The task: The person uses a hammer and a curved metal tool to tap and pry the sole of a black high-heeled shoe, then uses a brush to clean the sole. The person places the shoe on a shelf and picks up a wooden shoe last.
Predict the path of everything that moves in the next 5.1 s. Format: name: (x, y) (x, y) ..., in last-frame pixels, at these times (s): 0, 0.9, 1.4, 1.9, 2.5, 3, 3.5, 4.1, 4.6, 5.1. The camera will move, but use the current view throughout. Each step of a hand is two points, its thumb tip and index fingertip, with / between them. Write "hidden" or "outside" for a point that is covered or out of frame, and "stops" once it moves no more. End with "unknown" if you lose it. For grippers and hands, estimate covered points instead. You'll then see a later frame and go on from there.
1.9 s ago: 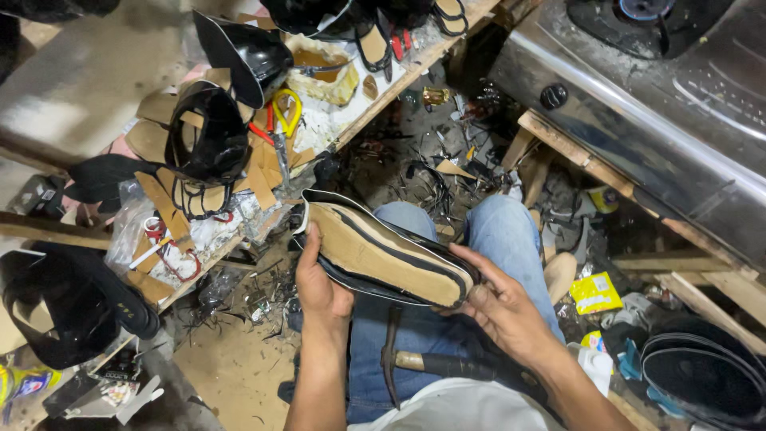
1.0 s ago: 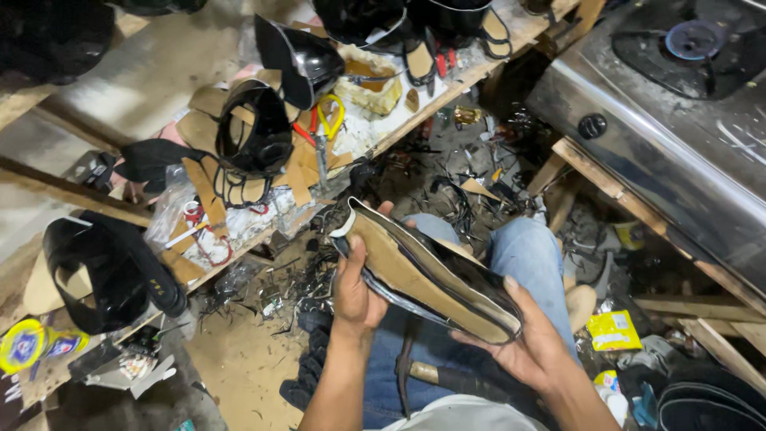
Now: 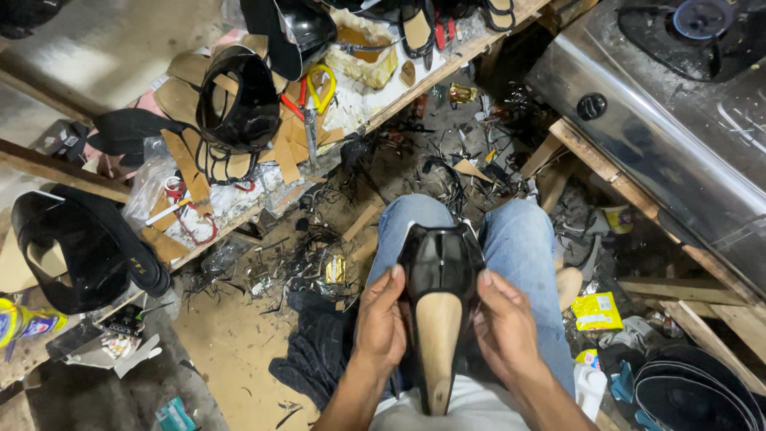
black shoe on a wooden last: (438, 305) (392, 261) (415, 255) (409, 253) (412, 248) (405, 260) (424, 257) (365, 278) (403, 279) (440, 211)
curved metal pincers: (524, 374) (524, 374) (524, 374) (533, 316) (435, 243) (437, 243) (449, 253) (393, 298) (390, 313) (437, 248)
left hand: (399, 272)/(418, 268) (438, 296)/(456, 278) (416, 246)/(399, 218) (407, 242)/(385, 218) (422, 251)/(400, 220) (410, 220)/(414, 218) (424, 245)/(419, 212) (338, 312)/(325, 263) (369, 314)/(362, 282) (410, 255)/(403, 220)
right hand: (483, 271)/(465, 272) (436, 256)/(433, 237) (476, 301)/(488, 269) (520, 330)/(515, 324) (456, 260)/(456, 247) (435, 251)/(436, 244) (444, 257)/(452, 255) (399, 303)/(407, 298) (413, 324)/(419, 316) (442, 262)/(454, 260)

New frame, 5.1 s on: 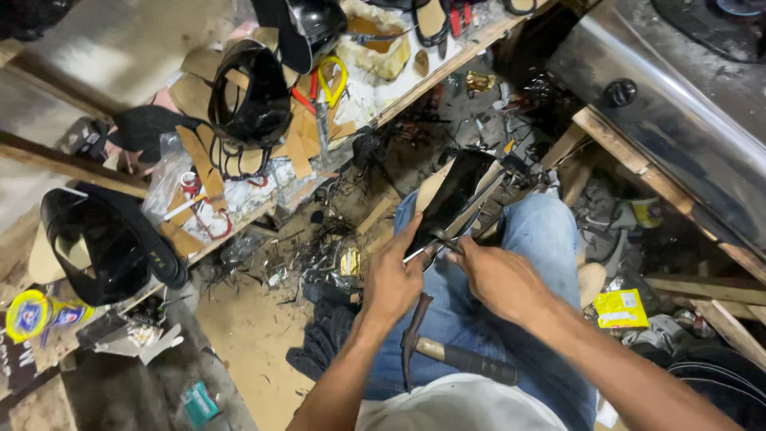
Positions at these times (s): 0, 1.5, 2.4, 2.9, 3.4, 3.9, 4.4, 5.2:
black shoe on a wooden last: (455, 206) (459, 209) (472, 251) (473, 254) (449, 224) (406, 219) (373, 226) (429, 221)
curved metal pincers: (450, 245) (454, 243) (446, 326) stops
left hand: (423, 251)/(416, 215) (427, 230)/(419, 201) (439, 313)/(442, 233) (466, 286)/(470, 221) (454, 260)/(429, 193) (417, 238)/(361, 170) (411, 268)/(332, 204) (444, 246)/(401, 182)
right hand: (456, 258)/(469, 256) (478, 265)/(475, 254) (492, 285)/(491, 220) (487, 283)/(492, 236) (461, 249)/(477, 192) (439, 237)/(468, 198) (413, 242)/(410, 239) (454, 240)/(467, 201)

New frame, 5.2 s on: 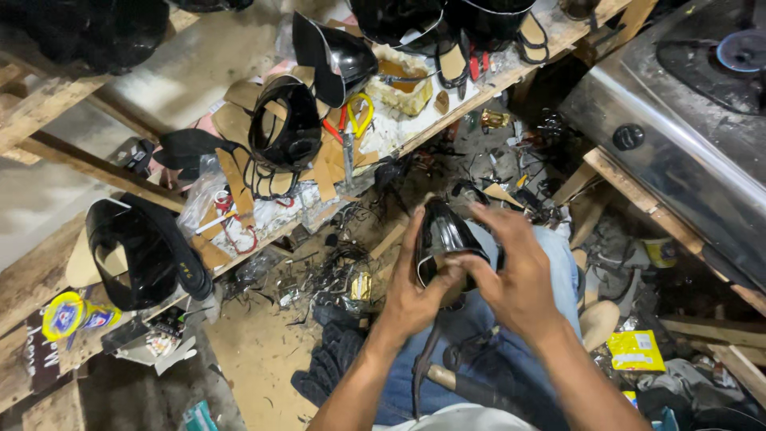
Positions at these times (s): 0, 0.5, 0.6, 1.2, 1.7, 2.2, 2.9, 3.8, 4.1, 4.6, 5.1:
black shoe on a wooden last: (445, 245) (509, 298) (524, 310) (582, 279) (490, 267) (611, 244) outside (511, 276) (493, 235) (546, 295) (553, 309)
curved metal pincers: (467, 350) (467, 350) (467, 350) (467, 350) (467, 350) (467, 350) (467, 350) (467, 350) (467, 365) (627, 294) (606, 228)
left hand: (459, 270)/(420, 209) (488, 316)/(464, 255) (500, 332)/(491, 267) (502, 292)/(443, 225) (461, 268)/(486, 263) (489, 262)/(493, 238) (349, 266)/(357, 266) (530, 243)/(514, 200) (501, 204)/(489, 166) (564, 249)/(562, 229) (579, 250)/(587, 238)
right hand: (469, 265)/(482, 229) (508, 331)/(519, 266) (519, 324)/(530, 289) (634, 383)/(680, 331) (501, 348)/(538, 294) (627, 290)/(642, 260) outside (498, 365)/(495, 344) (474, 375)/(481, 363) (597, 303)/(628, 278) (590, 263)/(602, 245)

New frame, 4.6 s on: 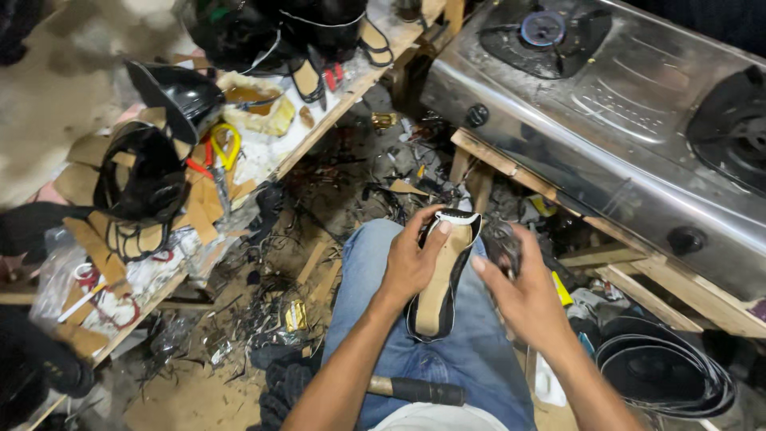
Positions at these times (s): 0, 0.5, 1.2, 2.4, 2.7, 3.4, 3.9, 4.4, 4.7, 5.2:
black shoe on a wooden last: (443, 273) (453, 284) (423, 259) (572, 37) (504, 131) (446, 270) (448, 269) (446, 276) (449, 274) (442, 274)
curved metal pincers: (503, 251) (470, 199) (488, 271) (601, 16) (577, 118) (468, 201) (474, 244) (460, 249) (467, 248) (461, 250)
left hand: (445, 227)/(442, 209) (457, 225)/(464, 211) (410, 213)/(420, 204) (405, 215)/(422, 206) (418, 215)/(421, 199) (455, 240)/(444, 215) (428, 227)/(452, 223) (439, 239)/(452, 228) (448, 242)/(452, 228) (441, 233)/(456, 231)
right hand: (482, 267)/(502, 238) (465, 234)/(473, 215) (480, 276)/(466, 268) (591, 29)/(608, 4) (551, 123)/(551, 112) (460, 221)/(471, 202) (488, 256)/(492, 243) (491, 266)/(484, 250) (495, 260)/(487, 246) (484, 266)/(483, 260)

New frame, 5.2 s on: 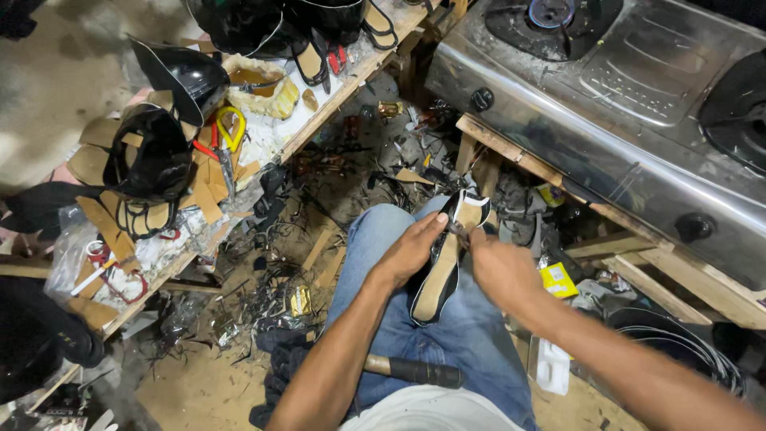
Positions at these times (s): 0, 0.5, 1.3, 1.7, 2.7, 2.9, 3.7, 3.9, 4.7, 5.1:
black shoe on a wooden last: (443, 257) (455, 263) (450, 266) (448, 263) (440, 268) (442, 265) (450, 269) (449, 271) (441, 271) (458, 270)
curved metal pincers: (462, 235) (471, 223) (481, 209) (478, 204) (461, 243) (468, 232) (477, 225) (475, 232) (474, 234) (487, 237)
left hand: (442, 216)/(458, 216) (456, 228)/(455, 216) (448, 226)/(450, 204) (466, 234)/(458, 204) (440, 225)/(455, 226) (443, 225)/(450, 221) (454, 227)/(456, 218) (453, 231)/(454, 221) (453, 222)/(464, 231) (463, 229)/(461, 225)
right hand: (485, 251)/(484, 244) (500, 242)/(502, 242) (479, 225)/(492, 206) (479, 220)/(479, 210) (482, 261)/(478, 252) (486, 253)/(480, 239) (505, 246)/(505, 237) (490, 251)/(497, 247) (494, 260)/(494, 249) (500, 257)/(504, 253)

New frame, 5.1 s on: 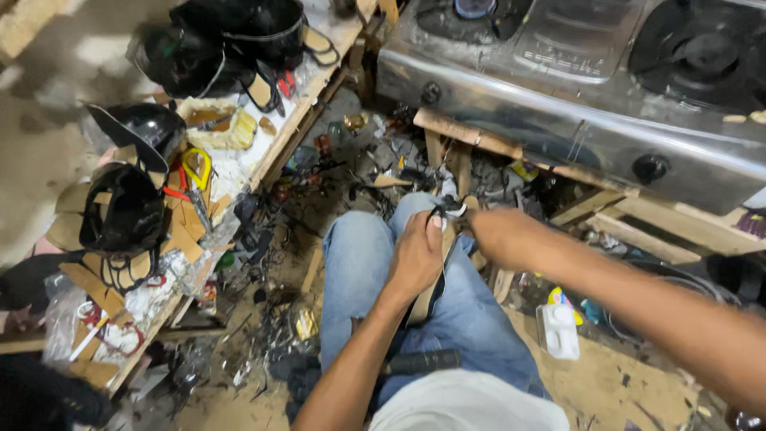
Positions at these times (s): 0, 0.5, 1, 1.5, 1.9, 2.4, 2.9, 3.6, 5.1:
black shoe on a wooden last: (439, 257) (429, 262) (422, 269) (413, 268) (373, 233) (381, 260) (358, 257) (364, 259) (321, 263)
curved metal pincers: (462, 220) (453, 221) (446, 239) (462, 244) (416, 213) (428, 238) (419, 239) (390, 255) (335, 241)
left hand: (435, 218)/(434, 215) (429, 219)/(434, 211) (432, 215)/(442, 223) (404, 235)/(403, 224) (371, 239)/(357, 213) (395, 262)/(368, 233) (362, 261)/(340, 229) (365, 270)/(345, 232) (308, 247)/(309, 227)
right hand: (478, 237)/(481, 232) (476, 243)/(475, 231) (470, 267)/(466, 253) (438, 254)/(436, 250) (387, 239)/(392, 226) (407, 252)/(405, 244) (401, 262)/(398, 257) (414, 279)/(432, 261) (368, 252)/(352, 233)

